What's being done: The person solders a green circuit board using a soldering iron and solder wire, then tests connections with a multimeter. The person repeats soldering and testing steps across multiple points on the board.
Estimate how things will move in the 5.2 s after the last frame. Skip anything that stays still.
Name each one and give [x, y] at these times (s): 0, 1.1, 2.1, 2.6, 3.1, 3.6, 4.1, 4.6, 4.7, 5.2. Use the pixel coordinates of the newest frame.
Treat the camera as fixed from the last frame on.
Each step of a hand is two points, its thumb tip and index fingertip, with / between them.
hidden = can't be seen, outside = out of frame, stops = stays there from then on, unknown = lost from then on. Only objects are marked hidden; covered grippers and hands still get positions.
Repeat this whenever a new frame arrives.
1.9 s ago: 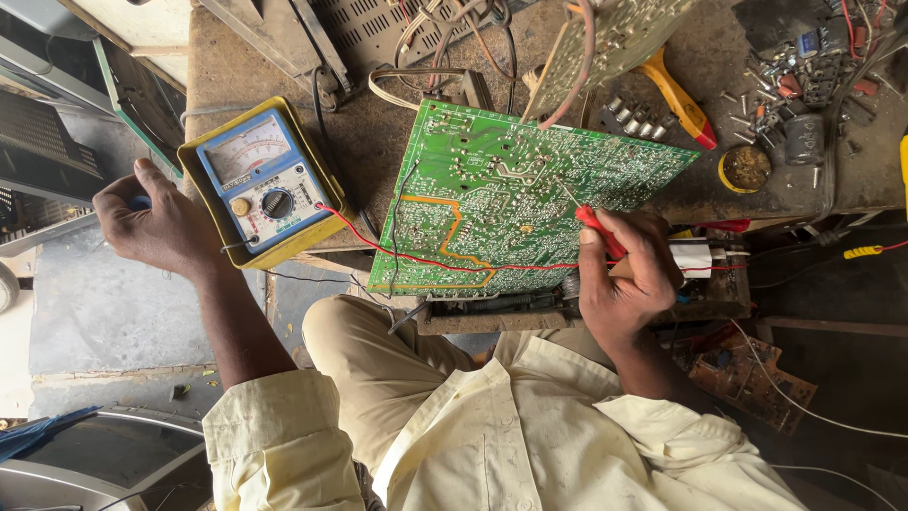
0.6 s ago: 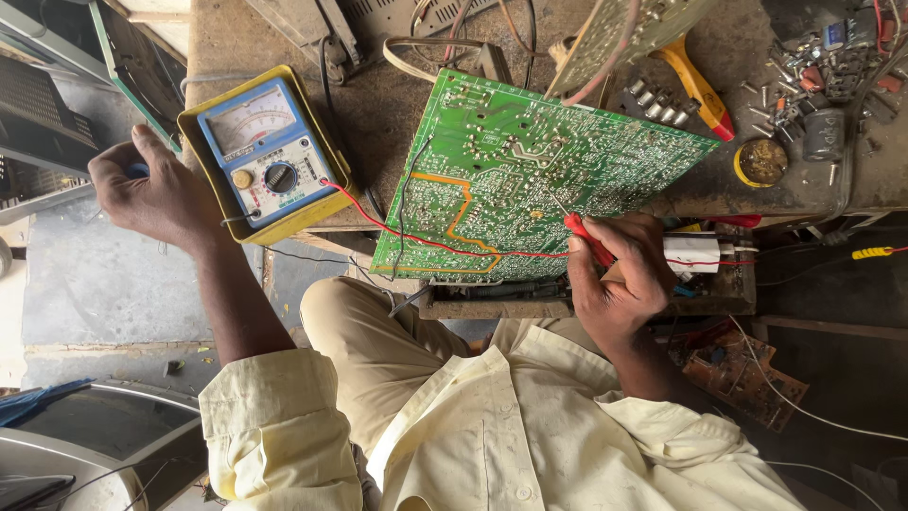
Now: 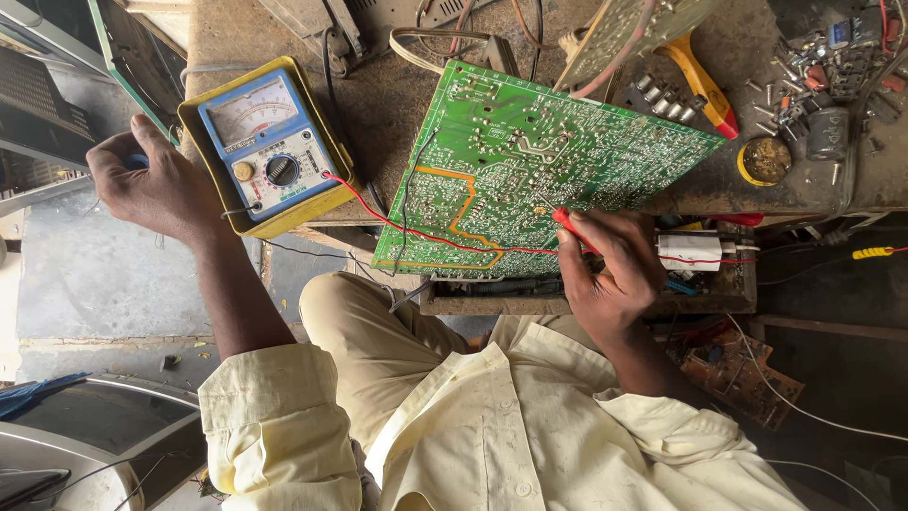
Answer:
yellow-handled soldering iron: outside outside outside outside outside outside outside outside outside [799, 294]
blue solder wire spool: [138, 160] [137, 160] [140, 157] [141, 167] [204, 257] [268, 346] [379, 334] [446, 317] [453, 312] [501, 281]
red multimeter probe: [572, 227] [573, 222] [731, 283] [709, 275] [707, 299] [672, 288] [669, 269] stops
left hand: [132, 117]/[148, 144] [137, 120]/[150, 146] [136, 118]/[150, 143] [129, 118]/[145, 141] [234, 308]/[227, 311] [293, 313]/[276, 312] [408, 308]/[377, 294] [469, 287]/[437, 274] [477, 282]/[444, 269] [520, 250]/[494, 237]
right hand: [565, 227]/[577, 216] [569, 223]/[576, 215] [721, 269]/[717, 260] [705, 279]/[699, 266] [724, 308]/[720, 295] [718, 304]/[721, 291] outside outside outside [833, 322]/[848, 316]

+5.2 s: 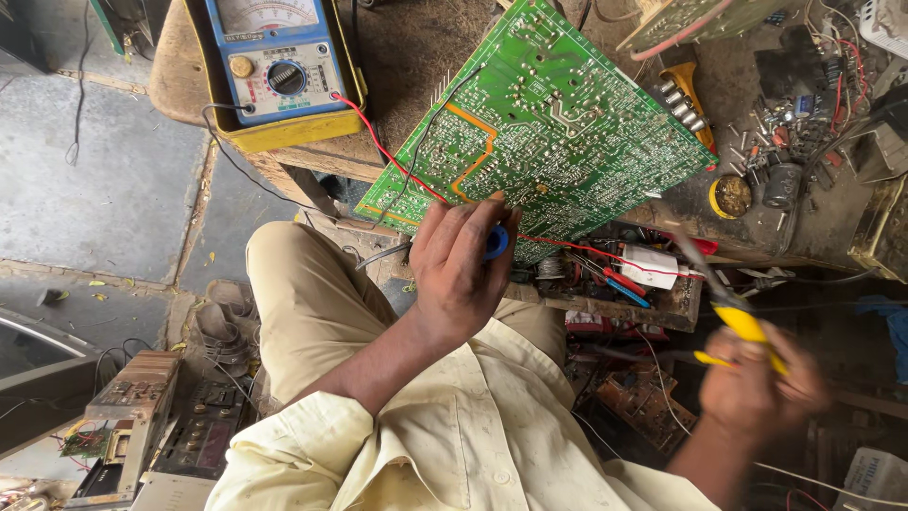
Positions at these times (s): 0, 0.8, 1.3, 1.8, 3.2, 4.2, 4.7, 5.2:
yellow-handled soldering iron: [732, 315] [661, 267] [657, 265] [655, 260] [666, 253] [678, 250] stops
blue solder wire spool: [494, 241] [503, 212] [505, 211] [508, 207] [510, 206] stops
left hand: [515, 217]/[500, 193] [511, 205]/[502, 165] [510, 204]/[504, 162] [512, 203]/[506, 159] [519, 202]/[511, 158] stops
right hand: [752, 344]/[766, 340] [671, 289]/[684, 280] [669, 290]/[682, 280] [669, 282]/[682, 279] [692, 277]/[695, 272] [707, 281]/[722, 268] stops

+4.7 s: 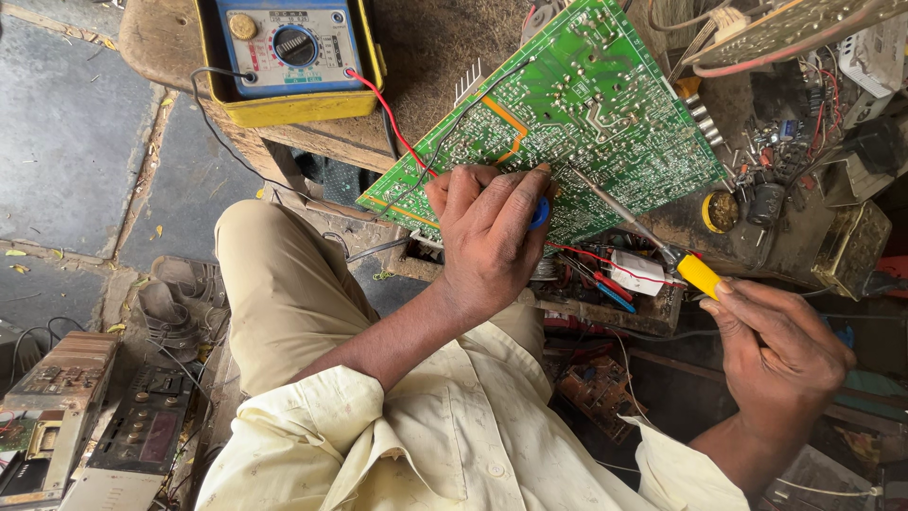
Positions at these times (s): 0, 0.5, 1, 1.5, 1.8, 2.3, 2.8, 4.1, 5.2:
yellow-handled soldering iron: [692, 270] [692, 270] [691, 271] [687, 268] [689, 275] [648, 281] [635, 285] [602, 287] [603, 287]
blue solder wire spool: [539, 212] [540, 211] [540, 210] [498, 257] [480, 265] [476, 267] [477, 264] [539, 211] [540, 206]
left hand: [543, 211]/[546, 164] [543, 212]/[546, 163] [545, 209]/[546, 161] [509, 248]/[506, 215] [490, 259]/[488, 230] [491, 256]/[486, 229] [493, 254]/[488, 226] [546, 206]/[547, 167] [548, 204]/[549, 161]
right hand: [709, 296]/[727, 290] [704, 296]/[723, 286] [702, 299]/[721, 290] [697, 291]/[716, 286] [694, 294]/[714, 293] [652, 304]/[672, 295] [643, 308]/[659, 297] [604, 313]/[619, 302] [602, 310]/[618, 301]

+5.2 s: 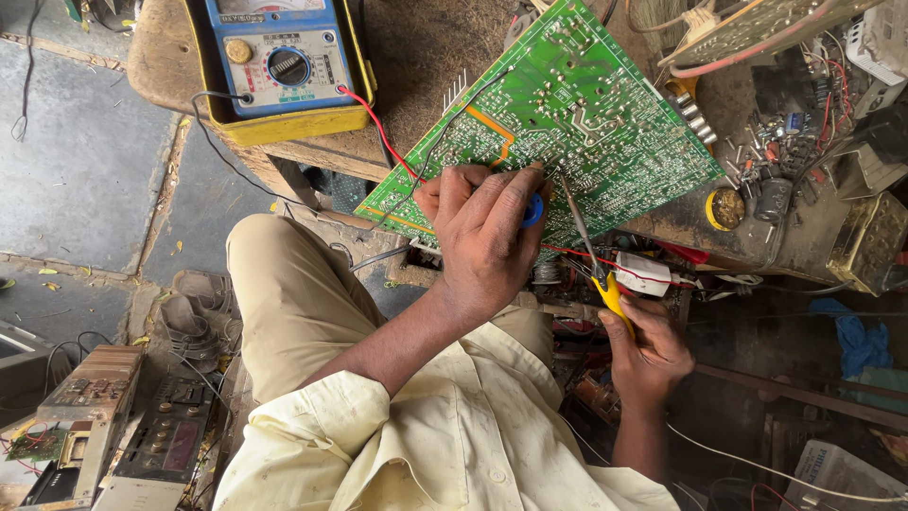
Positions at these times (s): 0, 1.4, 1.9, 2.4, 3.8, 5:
yellow-handled soldering iron: [607, 290] [584, 297] [588, 299] [644, 311] [662, 290] [652, 285]
blue solder wire spool: [532, 210] [477, 277] [474, 278] [468, 287] [453, 284] [451, 287]
left hand: [540, 208]/[537, 165] [493, 265]/[488, 242] [490, 266]/[484, 240] [484, 273]/[477, 251] [464, 278]/[460, 250] [465, 280]/[462, 252]
right hand: [607, 313]/[623, 303] [583, 323]/[600, 312] [587, 323]/[604, 314] [645, 332]/[665, 319] [662, 310]/[685, 296] [650, 304]/[675, 290]

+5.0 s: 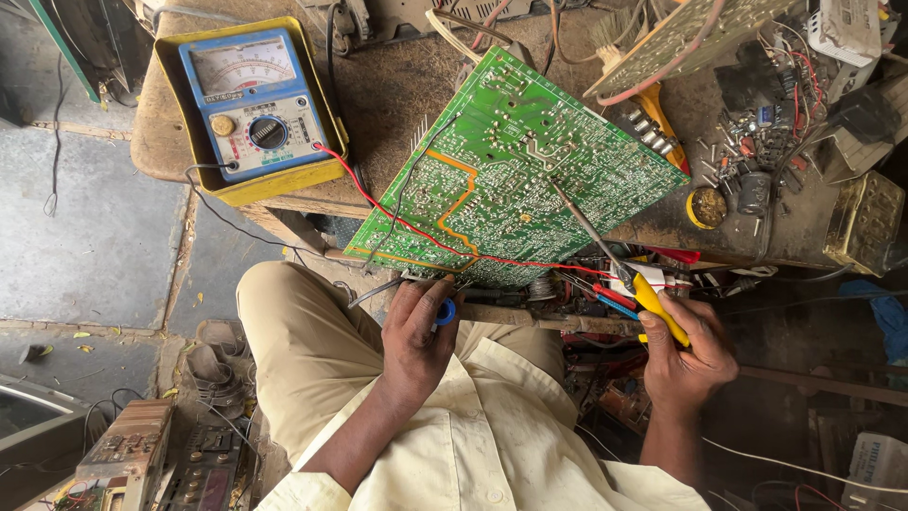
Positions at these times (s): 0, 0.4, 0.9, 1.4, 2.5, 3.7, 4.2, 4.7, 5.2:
yellow-handled soldering iron: [644, 291] [651, 285] [672, 286] [675, 286] [626, 276] [625, 270] [656, 276] [710, 291] [771, 296]
blue solder wire spool: [444, 312] [446, 311] [443, 312] [445, 312] [430, 255] [456, 225] [443, 241] [344, 280] [306, 299]
left hand: [458, 304]/[450, 278] [456, 304]/[450, 278] [454, 306]/[448, 279] [452, 306]/[448, 279] [454, 235]/[430, 210] [480, 202]/[462, 183] [468, 214]/[445, 195] [378, 248]/[346, 237] [340, 277]/[320, 266]
right hand: [645, 310]/[667, 294] [657, 306]/[678, 295] [679, 303]/[699, 296] [679, 302]/[697, 293] [632, 296]/[654, 277] [632, 290]/[651, 274] [657, 297]/[677, 282] [709, 314]/[720, 300] [766, 321]/[773, 312]

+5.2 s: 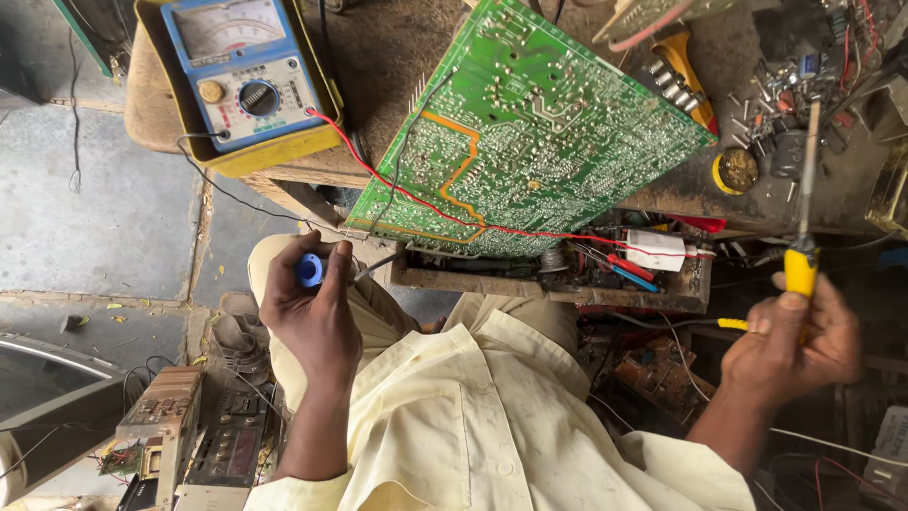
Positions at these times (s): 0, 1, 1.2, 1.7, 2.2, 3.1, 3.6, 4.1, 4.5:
green circuit board: [522, 139] [522, 139] [522, 139] [522, 139] [522, 139] [524, 164] [513, 156] [522, 152] [503, 146]
yellow-handled soldering iron: [802, 264] [875, 269] [877, 275] [871, 226] [854, 213] stops
blue solder wire spool: [308, 270] [344, 280] [332, 280] [334, 286] [341, 273] [385, 250] [395, 242] [401, 241] [378, 261]
left hand: [342, 247]/[321, 237] [365, 251]/[365, 248] [353, 258]/[350, 251] [357, 260]/[349, 248] [370, 247]/[364, 239] [415, 222]/[407, 230] [426, 215]/[419, 225] [434, 219]/[430, 219] [413, 235]/[374, 210]
right hand: [794, 291]/[803, 281] [865, 295]/[882, 288] [866, 296]/[887, 290] [865, 248]/[888, 239] [680, 226]/[697, 203] unknown

